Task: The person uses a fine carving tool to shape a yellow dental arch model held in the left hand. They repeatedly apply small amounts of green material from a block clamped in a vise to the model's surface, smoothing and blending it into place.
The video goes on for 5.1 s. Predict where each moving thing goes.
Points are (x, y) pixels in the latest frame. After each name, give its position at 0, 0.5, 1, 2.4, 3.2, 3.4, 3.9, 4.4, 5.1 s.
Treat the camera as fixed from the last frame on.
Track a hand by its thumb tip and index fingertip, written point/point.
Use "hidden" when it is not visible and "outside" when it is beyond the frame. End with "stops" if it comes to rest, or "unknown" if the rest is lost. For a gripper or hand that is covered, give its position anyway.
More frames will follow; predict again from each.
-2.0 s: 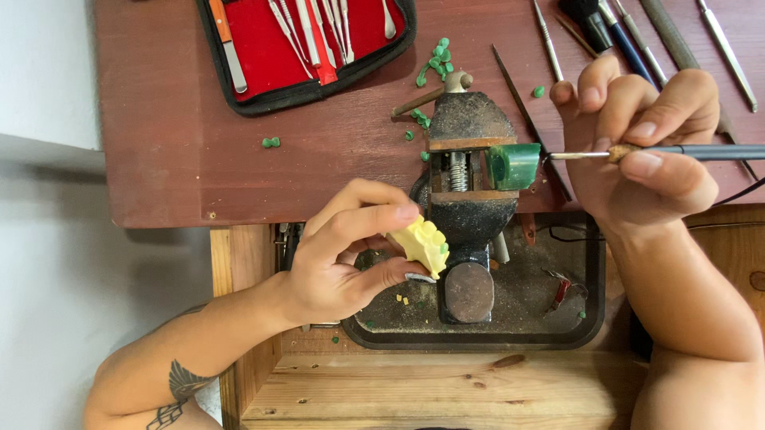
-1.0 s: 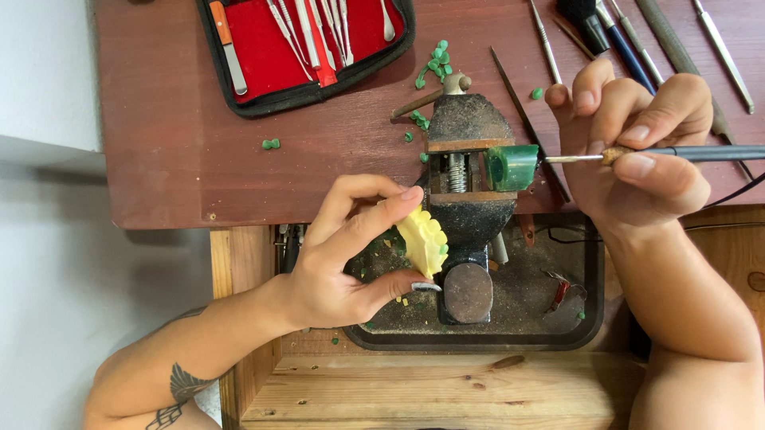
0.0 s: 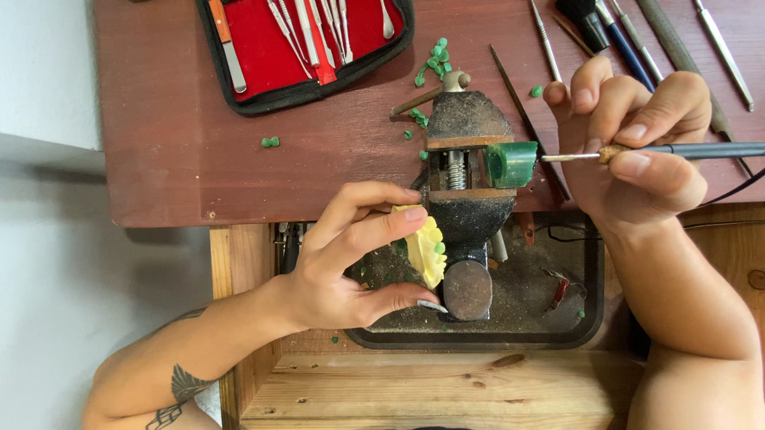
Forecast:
yellow dental arch model: (424, 247) (426, 253) (422, 259) (408, 268) (408, 262) stops
corded wax carving pen with dark gray handle: (672, 152) (673, 152) (672, 152) (635, 267) (606, 272) stops
left hand: (433, 298)/(420, 218) (434, 302)/(420, 220) (429, 307)/(410, 218) (371, 324)/(425, 226) (373, 309)/(433, 239) stops
right hand: (624, 171)/(642, 139) (625, 170)/(643, 142) (624, 172)/(641, 140) (558, 288)/(582, 272) (532, 288)/(547, 277) stops

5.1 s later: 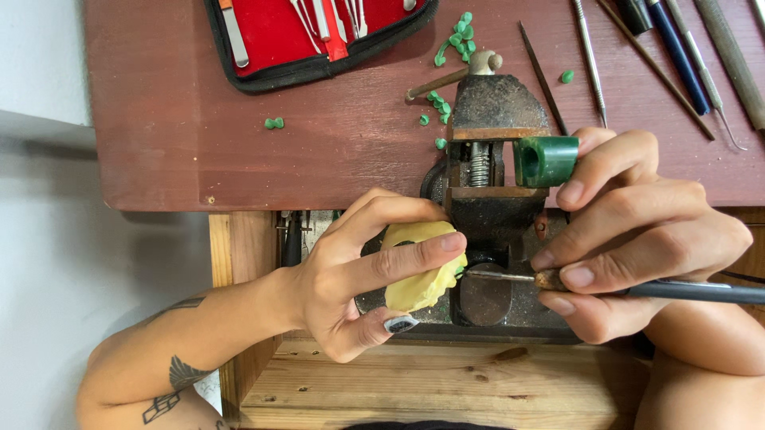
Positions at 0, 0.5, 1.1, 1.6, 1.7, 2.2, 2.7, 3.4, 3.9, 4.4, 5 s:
yellow dental arch model: (423, 268) (424, 270) (439, 261) (442, 261) (443, 261) (443, 261) (444, 261) (442, 262) (445, 263) (444, 266) (447, 276)
corded wax carving pen with dark gray handle: (639, 288) (677, 267) (725, 160) (722, 159) (723, 159) (724, 158) (725, 157) (727, 157) (726, 157) (734, 157) (659, 274)
left hand: (385, 318)/(454, 244) (387, 320)/(450, 245) (434, 309)/(437, 229) (437, 309)/(439, 233) (437, 307)/(439, 232) (441, 308)/(441, 234) (438, 308)/(441, 232) (442, 309)/(443, 232) (445, 314)/(440, 231) (444, 318)/(441, 231) (451, 336)/(447, 241)
right hand: (555, 300)/(576, 289) (587, 285)/(620, 263) (673, 177)/(695, 143) (666, 177)/(691, 143) (668, 175)/(693, 145) (669, 177)/(695, 143) (669, 177)/(695, 143) (673, 175)/(695, 141) (671, 173)/(693, 143) (677, 177)/(704, 141) (569, 290)/(591, 278)

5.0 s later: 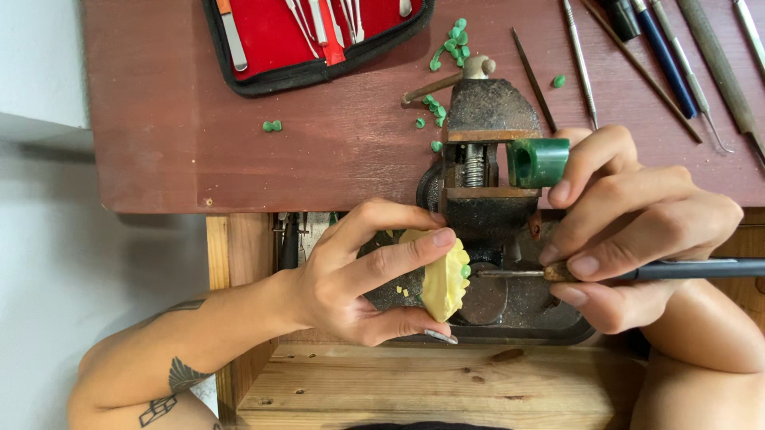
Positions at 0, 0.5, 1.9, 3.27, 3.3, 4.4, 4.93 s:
corded wax carving pen with dark gray handle: (648, 270) (645, 272) (643, 271) (645, 275) (645, 275) (648, 275) (728, 165)
right hand: (562, 287)/(583, 275) (561, 286)/(582, 277) (558, 284)/(582, 275) (562, 286)/(587, 273) (562, 287)/(587, 275) (564, 285)/(585, 276) (667, 200)/(691, 165)

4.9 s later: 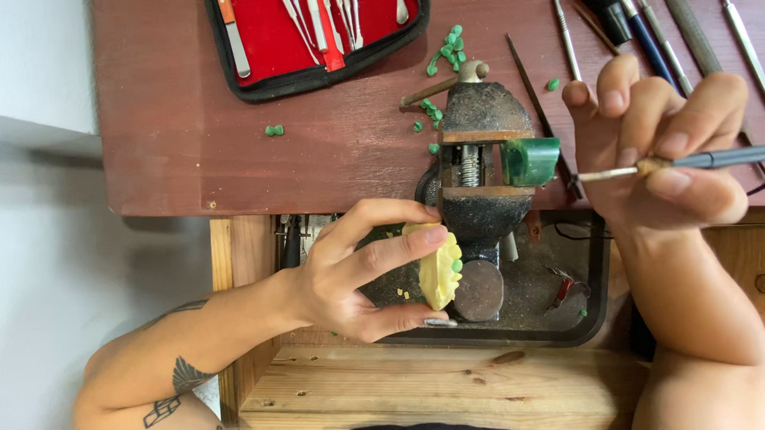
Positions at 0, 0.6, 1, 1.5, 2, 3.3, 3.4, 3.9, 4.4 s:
corded wax carving pen with dark gray handle: (715, 159) (701, 152) (698, 149) (700, 147) (700, 146) (698, 147) (703, 147) (705, 145) (715, 159)
right hand: (658, 195)/(680, 159) (649, 177)/(671, 144) (644, 172)/(666, 139) (646, 170)/(668, 138) (645, 169)/(666, 140) (645, 169)/(669, 136) (644, 170)/(668, 141) (644, 168)/(672, 138) (665, 182)/(690, 150)

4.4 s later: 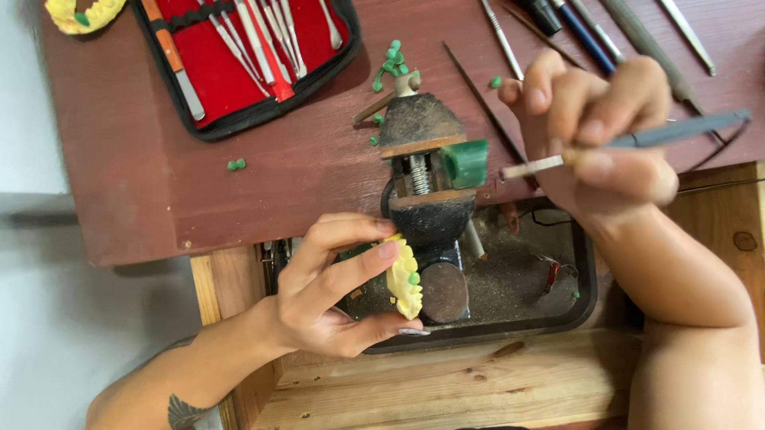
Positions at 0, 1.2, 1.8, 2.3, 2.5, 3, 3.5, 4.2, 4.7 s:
yellow dental arch model: (403, 277) (401, 278) (400, 278) (390, 293) (371, 287) (370, 283) stops
corded wax carving pen with dark gray handle: (628, 143) (566, 259) (567, 258) (585, 246) (578, 254) (558, 265) (558, 263) (557, 264) (564, 260)
left hand: (414, 319)/(391, 250) (417, 325)/(389, 248) (415, 322)/(390, 246) (402, 339)/(391, 256) (339, 330)/(388, 246) (329, 318)/(390, 242) stops
right hand: (589, 170)/(604, 138) (498, 284)/(520, 273) (496, 283)/(522, 271) (523, 277)/(542, 256) (514, 279)/(537, 255) (491, 282)/(514, 268) (494, 279)/(516, 266) (487, 280)/(509, 266) (496, 274)/(522, 260)

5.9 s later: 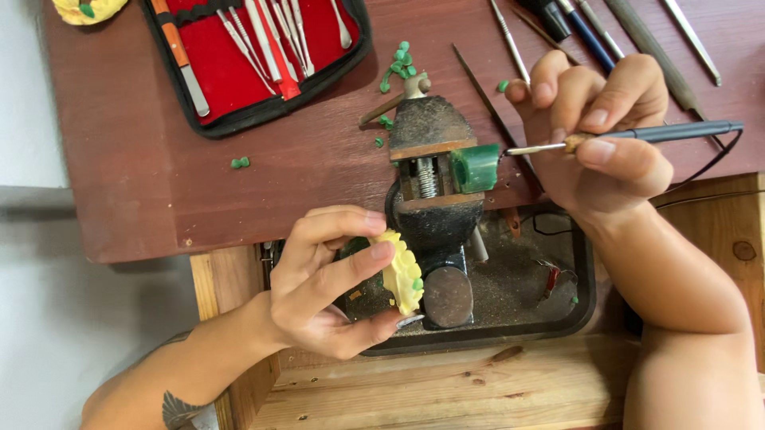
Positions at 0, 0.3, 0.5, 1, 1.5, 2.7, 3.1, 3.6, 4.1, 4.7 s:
corded wax carving pen with dark gray handle: (626, 137) (622, 137) (620, 137) (619, 137) (627, 136) (624, 136) (626, 135) (630, 184) (583, 255) (576, 257)
left hand: (401, 310)/(388, 250) (399, 309)/(385, 242) (400, 306)/(383, 235) (405, 298)/(387, 242) (408, 302)/(391, 246) (405, 300)/(389, 229) (398, 300)/(387, 228) (406, 306)/(389, 231) (410, 317)/(396, 234) (411, 325)/(393, 235)
right hand: (586, 155)/(601, 125) (586, 158)/(600, 126) (583, 158)/(597, 126) (583, 158)/(599, 125) (587, 157)/(601, 127) (585, 158)/(598, 125) (586, 156)/(601, 127) (584, 207)/(605, 175) (515, 277)/(538, 258) (509, 278)/(535, 262)

